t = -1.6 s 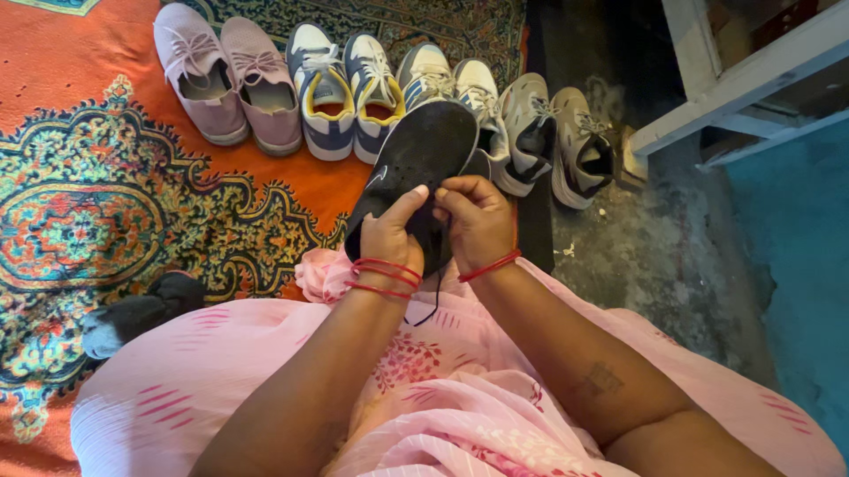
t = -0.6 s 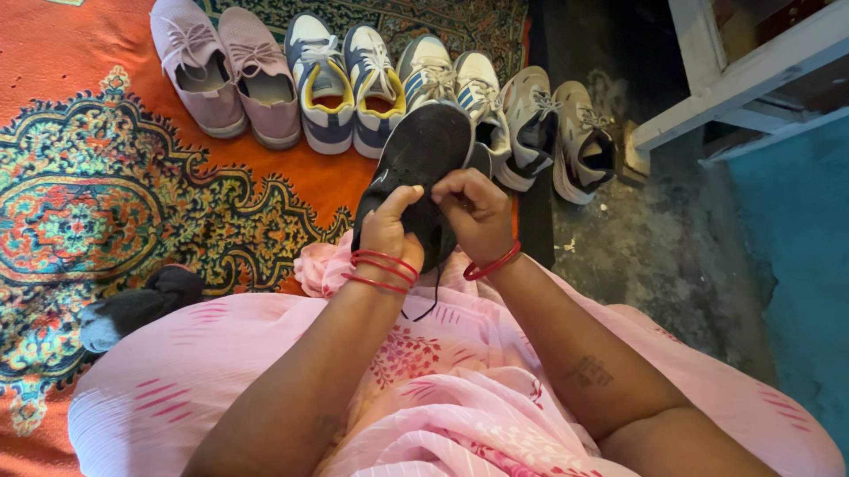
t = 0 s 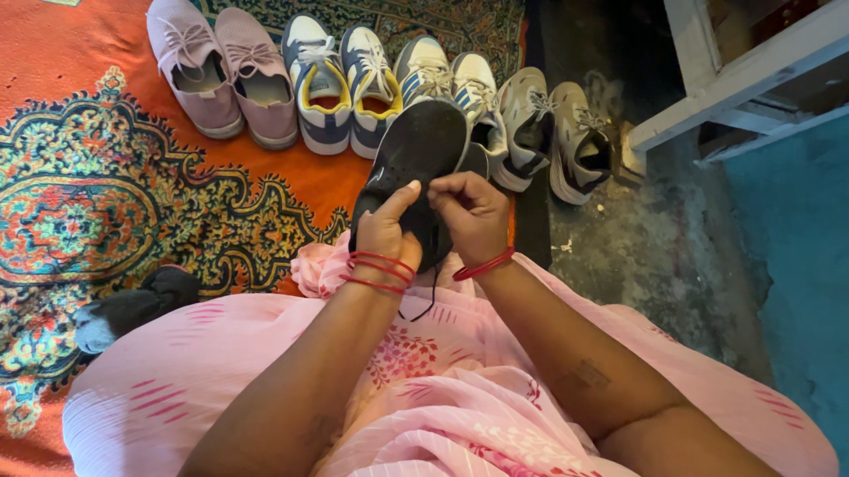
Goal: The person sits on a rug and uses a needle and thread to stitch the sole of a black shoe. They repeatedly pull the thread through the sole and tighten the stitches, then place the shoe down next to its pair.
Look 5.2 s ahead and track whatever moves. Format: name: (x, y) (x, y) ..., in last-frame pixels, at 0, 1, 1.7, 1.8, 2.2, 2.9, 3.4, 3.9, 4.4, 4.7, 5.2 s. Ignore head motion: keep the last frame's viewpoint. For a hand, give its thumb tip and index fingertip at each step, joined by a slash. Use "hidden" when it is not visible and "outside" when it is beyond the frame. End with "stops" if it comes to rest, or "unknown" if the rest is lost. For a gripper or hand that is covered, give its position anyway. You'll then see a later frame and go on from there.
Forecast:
black sneaker with white sole: (411, 159) (408, 181) (417, 166) (418, 167) (423, 173) (421, 174) (410, 177) (411, 180) (413, 182) (408, 183) (396, 188)
black shoelace: (435, 245) (492, 155) (461, 166) (462, 168) (448, 173) (447, 174) (443, 182) (445, 180) (436, 186) stops
left hand: (413, 186)/(407, 180) (426, 195)/(418, 184) (391, 168)/(408, 149) (399, 170)/(420, 154) (409, 176)/(433, 172) (401, 173)/(426, 180) (421, 181)/(428, 181) (425, 186)/(431, 178) (421, 192)/(422, 181) (424, 192)/(429, 188) (434, 206)/(438, 191)
right hand: (435, 193)/(435, 190) (529, 127)/(528, 133) (500, 157)/(492, 148) (494, 154)/(485, 149) (456, 171)/(461, 164) (455, 173)/(457, 167) (451, 182)/(454, 173) (452, 180)/(459, 175) (443, 191)/(446, 189) (444, 184)/(447, 179) (444, 181)/(446, 173)

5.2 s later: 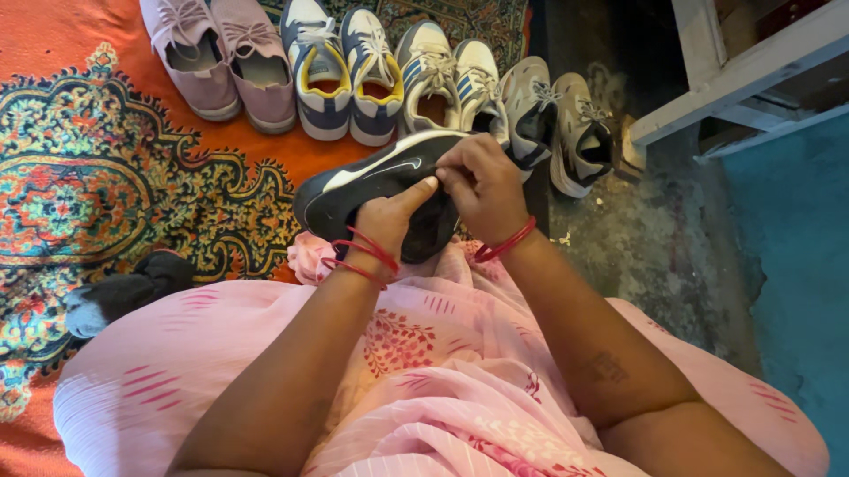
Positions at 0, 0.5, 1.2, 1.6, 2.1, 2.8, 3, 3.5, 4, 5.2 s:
black sneaker with white sole: (395, 178) (428, 197) (399, 156) (400, 172) (410, 177) (387, 198) (382, 200) (380, 199) (382, 197) (354, 138)
black shoelace: (436, 172) (490, 123) (430, 106) (413, 136) (498, 115) (527, 112) (517, 105) (508, 120) (483, 137) (382, 261)
left hand: (434, 197)/(438, 181) (415, 183)/(441, 176) (360, 141)/(390, 132) (379, 153)/(405, 147) (374, 159)/(404, 150) (370, 176)/(373, 180) (363, 178)/(372, 176) (356, 177)/(385, 171) (363, 172)/(386, 171) (336, 145)/(346, 119)
right hand: (445, 171)/(447, 163) (628, 4)/(620, 19) (453, 183)/(441, 171) (431, 195)/(419, 188) (566, 76)/(583, 63) (716, 7)/(737, 13) (711, 1)/(720, 3) (615, 79)/(612, 55) (540, 115)/(541, 94) (492, 243)/(482, 231)

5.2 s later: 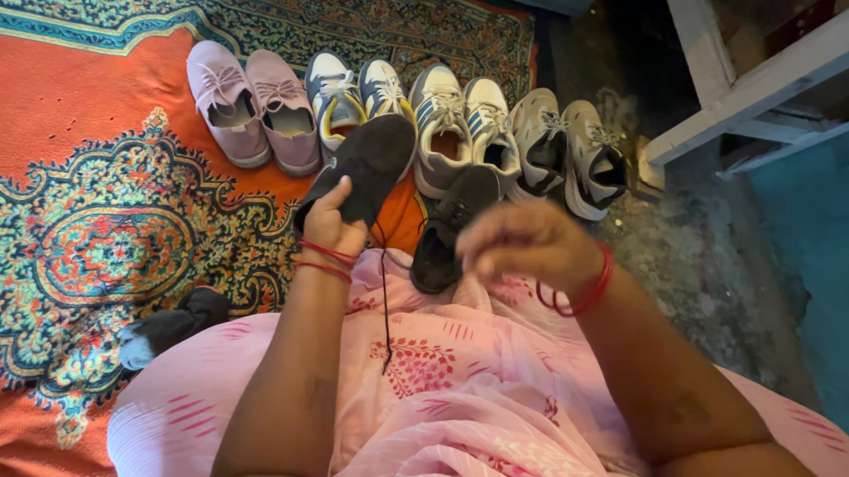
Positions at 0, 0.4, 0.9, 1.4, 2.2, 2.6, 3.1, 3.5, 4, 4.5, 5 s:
black sneaker with white sole: (363, 170) (394, 181) (411, 183) (411, 193) (417, 207) (419, 211) (420, 215) (419, 212) (420, 213) (421, 219) (421, 231)
black shoelace: (386, 285) (390, 281) (393, 287) (392, 289) (386, 297) (387, 298) (388, 298) (389, 298) (392, 298) (394, 299) (433, 292)
left hand: (347, 177)/(356, 153) (378, 176)/(404, 156) (401, 198)/(417, 175) (404, 209)/(412, 191) (415, 221)/(426, 196) (416, 221)/(429, 199) (413, 220)/(424, 203) (423, 224)/(438, 203) (419, 225)/(433, 204) (431, 238)/(438, 211) (434, 253)/(439, 222)
right hand: (490, 264)/(479, 253) (507, 216)/(499, 194) (466, 193)/(460, 183) (454, 208)/(450, 200) (455, 209)/(442, 205) (456, 208)/(452, 202) (453, 212)/(449, 207) (470, 202)/(468, 195) (466, 218)/(459, 215) (459, 229)/(448, 228) (465, 247)/(453, 246)

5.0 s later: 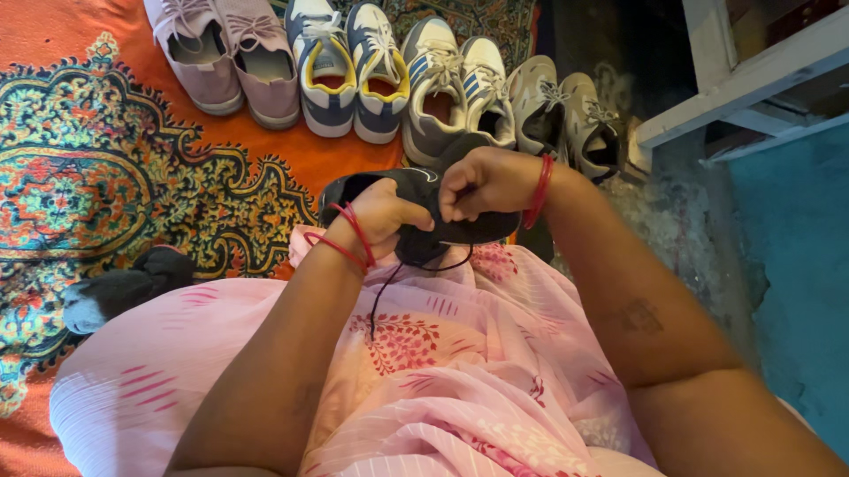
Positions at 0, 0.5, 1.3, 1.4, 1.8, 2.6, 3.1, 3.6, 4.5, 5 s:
black sneaker with white sole: (418, 200) (412, 199) (415, 188) (414, 186) (397, 169) (386, 151) (417, 145) (367, 113) (406, 135) (369, 141)
black shoelace: (427, 265) (428, 268) (395, 262) (395, 263) (421, 202) (376, 262) (413, 200) (378, 222) (426, 172) (451, 162)
left hand: (430, 224)/(437, 192) (418, 218)/(428, 191) (412, 202)/(421, 178) (414, 199)/(422, 176) (401, 180)/(401, 166) (395, 170)/(401, 158) (386, 144)/(411, 134) (286, 111)/(350, 85) (360, 135)/(402, 118) (348, 141)/(369, 117)
right hand: (463, 220)/(451, 218) (446, 215)/(437, 205) (441, 211)/(437, 194) (439, 211)/(435, 201) (435, 226)/(434, 223) (430, 250)/(415, 227) (444, 184)/(446, 187) (515, 214)/(516, 216) (422, 184)/(432, 184) (536, 184)/(522, 171)

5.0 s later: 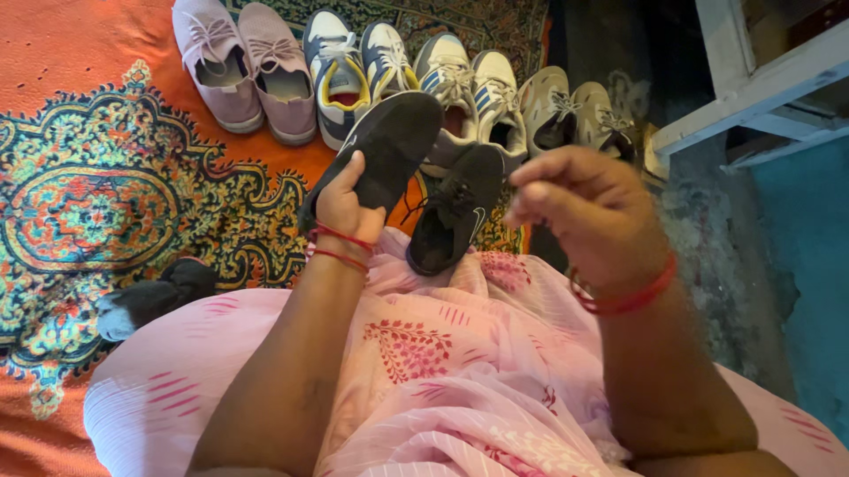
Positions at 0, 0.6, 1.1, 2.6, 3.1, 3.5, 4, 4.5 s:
black sneaker with white sole: (379, 152) (367, 154) (396, 155) (404, 167) (396, 173) (403, 174) (410, 176) (409, 179)
black shoelace: (458, 172) (525, 153) (434, 166) (436, 174) (433, 178) (433, 184) stops
left hand: (359, 153)/(379, 130) (350, 152)/(363, 136) (387, 157)/(390, 145) (420, 173)/(424, 165) (422, 173)/(423, 195) (412, 174)/(416, 176) (421, 176)/(425, 176) (424, 182)/(436, 169)
right hand: (540, 193)/(526, 180) (665, 174)/(661, 158) (453, 175)/(451, 170) (442, 177)/(444, 171) (440, 182)/(441, 175) (440, 192)/(439, 182) (450, 189)/(451, 187) (446, 192)/(455, 187)

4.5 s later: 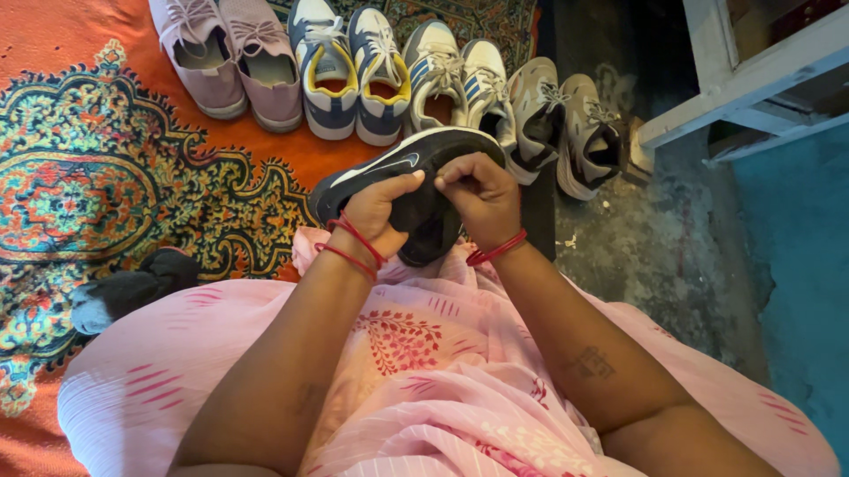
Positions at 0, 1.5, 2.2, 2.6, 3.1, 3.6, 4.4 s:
black sneaker with white sole: (403, 172) (392, 173) (377, 168) (364, 143) (360, 134) (385, 142) (412, 185)
black shoelace: (435, 179) (434, 169) (491, 149) (389, 265) (362, 267) (381, 208) (535, 126)
left hand: (419, 175)/(431, 162) (426, 196)/(431, 191) (369, 162)/(387, 150) (340, 148)/(362, 127) (330, 143)/(351, 121) (375, 153)/(385, 136) (391, 177)/(401, 169)
right hand: (441, 186)/(451, 181) (442, 166)/(443, 161) (610, 113)/(604, 107) (449, 392)/(430, 393) (401, 399)/(384, 404) (458, 193)/(449, 185) (629, 98)/(640, 89)

